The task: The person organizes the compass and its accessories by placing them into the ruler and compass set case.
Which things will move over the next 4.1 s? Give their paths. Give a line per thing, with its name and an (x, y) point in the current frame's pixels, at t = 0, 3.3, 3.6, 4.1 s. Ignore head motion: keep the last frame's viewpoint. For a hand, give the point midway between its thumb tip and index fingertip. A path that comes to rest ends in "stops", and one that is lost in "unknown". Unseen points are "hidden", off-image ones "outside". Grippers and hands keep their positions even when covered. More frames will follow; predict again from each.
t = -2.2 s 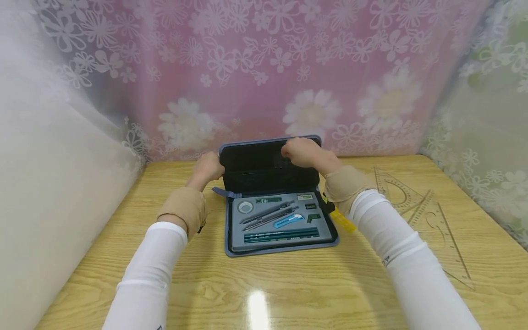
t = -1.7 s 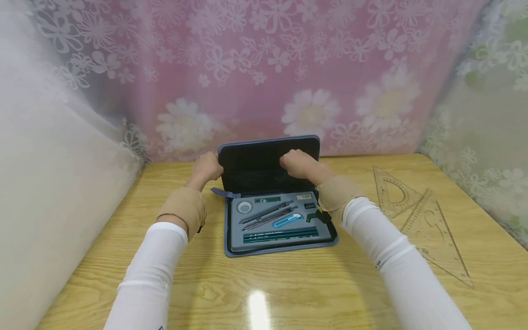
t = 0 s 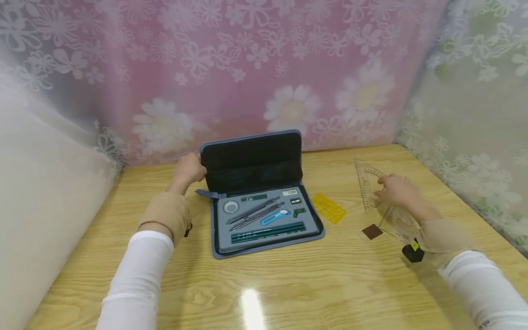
long clear 30-60 set square: (404, 218) hidden (402, 165) (316, 116)

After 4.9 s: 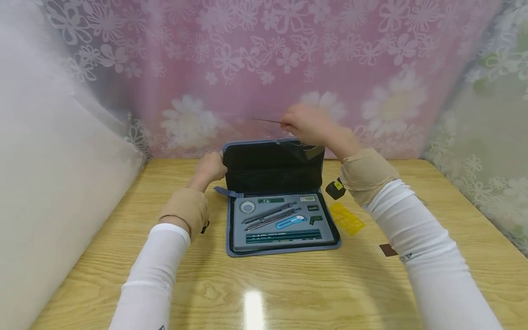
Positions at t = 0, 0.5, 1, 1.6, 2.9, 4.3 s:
long clear 30-60 set square: (293, 136) (291, 145) (296, 144) (293, 146) (294, 155) (297, 167)
right hand: (288, 129) (284, 138) (278, 149) (267, 162) (268, 166) (269, 177)

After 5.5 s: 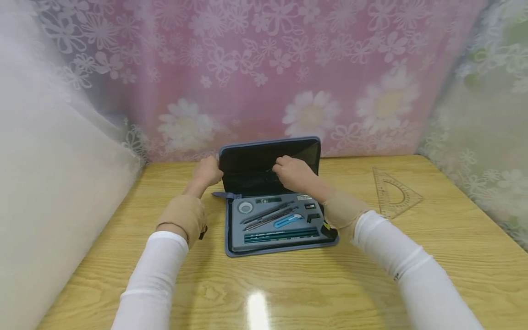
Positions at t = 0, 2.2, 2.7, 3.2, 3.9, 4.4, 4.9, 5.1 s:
clear 45-degree set square with protractor cutout: (394, 192) hidden (391, 194) (389, 196) (383, 178) (375, 156) (350, 126) (335, 122)

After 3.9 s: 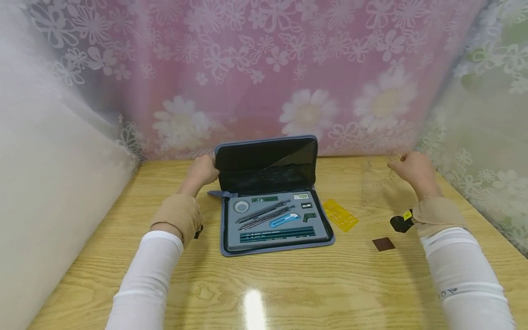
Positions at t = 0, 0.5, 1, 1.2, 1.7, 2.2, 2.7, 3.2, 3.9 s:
clear 45-degree set square with protractor cutout: (380, 178) (372, 156) (347, 125) (332, 121) (304, 124) (291, 136) (276, 151) (266, 159) (265, 163)
right hand: (401, 167) (390, 152) (370, 128) (357, 118) (317, 112) (301, 119) (281, 128) (268, 142) (269, 148)

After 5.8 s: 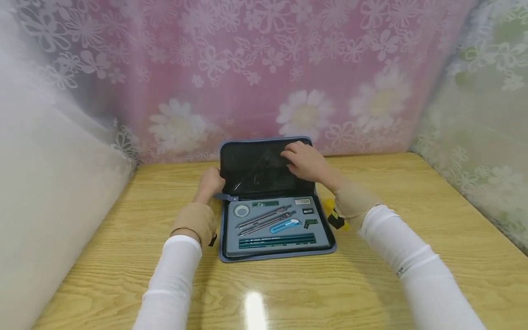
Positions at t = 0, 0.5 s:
right hand: (290, 161) (345, 211)

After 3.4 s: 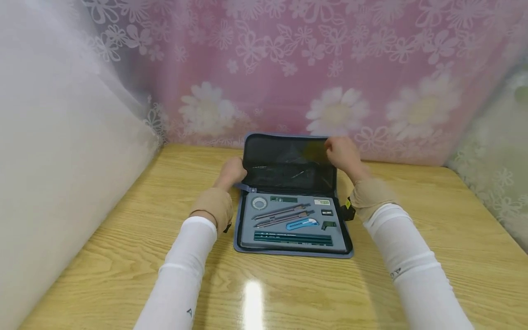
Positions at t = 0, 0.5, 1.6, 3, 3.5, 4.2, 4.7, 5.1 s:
yellow plastic stencil template: (315, 150) (310, 160) (312, 174) (316, 176) stops
small brown sandpaper square: hidden hidden hidden (402, 256) (401, 256) (373, 216) (348, 189) (307, 163)
right hand: (333, 147) (324, 156) (325, 165) (408, 242) (405, 258) (379, 215) (354, 187) (317, 164)

